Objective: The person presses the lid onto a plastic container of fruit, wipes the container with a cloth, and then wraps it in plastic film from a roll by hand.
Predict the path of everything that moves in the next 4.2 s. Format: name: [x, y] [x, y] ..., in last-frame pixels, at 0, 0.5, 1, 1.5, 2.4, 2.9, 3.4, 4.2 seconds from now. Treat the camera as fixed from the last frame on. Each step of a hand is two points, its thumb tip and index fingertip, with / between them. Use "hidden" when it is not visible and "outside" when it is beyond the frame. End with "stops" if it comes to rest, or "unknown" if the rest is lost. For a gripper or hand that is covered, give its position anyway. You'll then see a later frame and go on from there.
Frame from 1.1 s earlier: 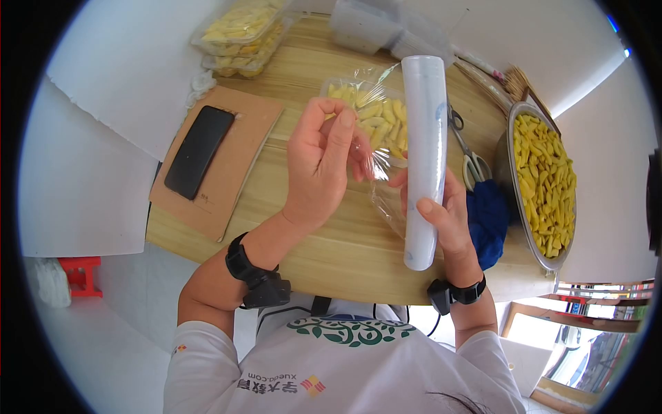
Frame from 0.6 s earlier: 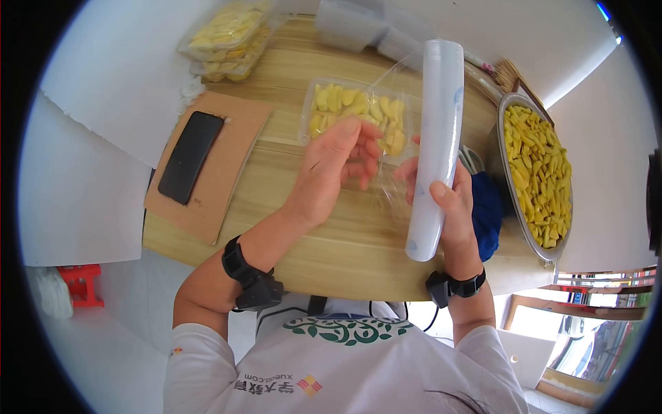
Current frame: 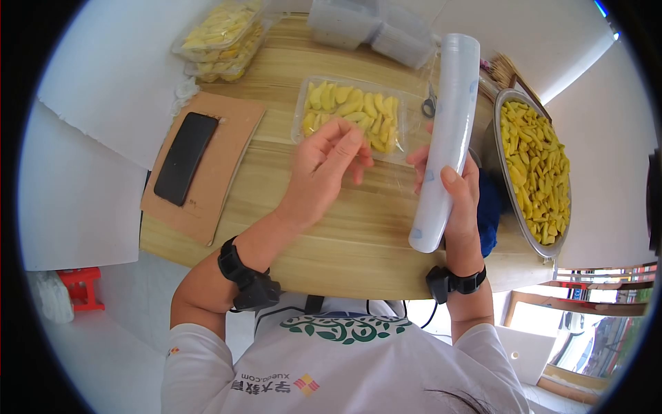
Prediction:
roll of clear plastic film: [450, 142] [440, 143] [443, 143] [447, 142] [461, 141] [463, 142] [469, 142] [477, 144]
left hand: [363, 132]/[367, 147] [378, 153]/[380, 153] [371, 152]/[378, 151] [380, 159]/[386, 156] [395, 176]/[396, 171] [392, 163]/[396, 152] [398, 181]/[400, 178] [401, 188]/[402, 188]
right hand: [451, 169]/[435, 125] [440, 176]/[424, 130] [443, 178]/[428, 129] [447, 173]/[433, 128] [466, 159]/[448, 121] [470, 159]/[451, 120] [478, 150]/[458, 119] [487, 142]/[468, 118]

